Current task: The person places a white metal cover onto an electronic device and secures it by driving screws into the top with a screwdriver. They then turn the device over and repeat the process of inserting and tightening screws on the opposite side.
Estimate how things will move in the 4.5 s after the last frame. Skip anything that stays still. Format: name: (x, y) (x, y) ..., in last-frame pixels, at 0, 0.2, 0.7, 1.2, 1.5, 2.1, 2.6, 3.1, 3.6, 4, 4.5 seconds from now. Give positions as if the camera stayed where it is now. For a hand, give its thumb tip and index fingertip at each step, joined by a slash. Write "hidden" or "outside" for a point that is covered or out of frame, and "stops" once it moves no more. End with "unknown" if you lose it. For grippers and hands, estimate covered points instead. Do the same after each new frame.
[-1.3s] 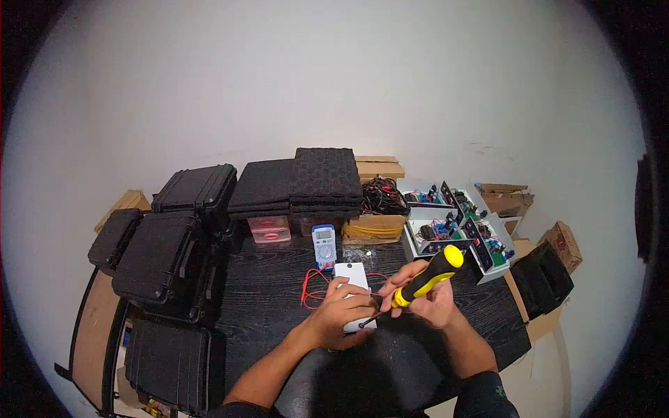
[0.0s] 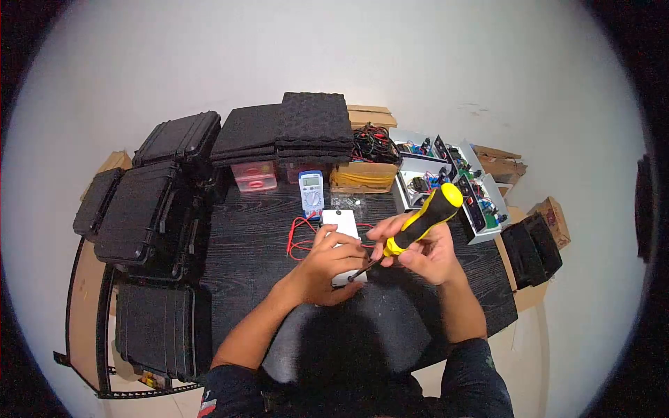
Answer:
yellow and black screwdriver: (408, 236) (411, 238) (409, 238) (407, 239) (408, 239) (389, 200) (381, 221) stops
electronic device with white metal cover: (343, 248) (342, 247) (342, 248) (343, 248) (343, 248) (344, 248) (339, 247) (329, 250) (303, 261) (307, 272) (318, 293)
left hand: (357, 284)/(366, 267) (356, 286)/(365, 267) (356, 285)/(364, 269) (356, 285)/(365, 269) (355, 284)/(365, 268) (352, 284)/(368, 270) (346, 285)/(363, 268) (335, 286)/(352, 269) (306, 274)/(308, 263) (275, 288)/(267, 245) (284, 316)/(274, 269)
right hand: (387, 267)/(392, 229) (392, 262)/(394, 227) (392, 269)/(389, 231) (392, 266)/(389, 230) (392, 261)/(393, 229) (381, 202)/(383, 187) (379, 224)/(385, 207) (349, 284)/(348, 263) (340, 290)/(336, 270) (351, 301)/(350, 270) (357, 318)/(356, 296)

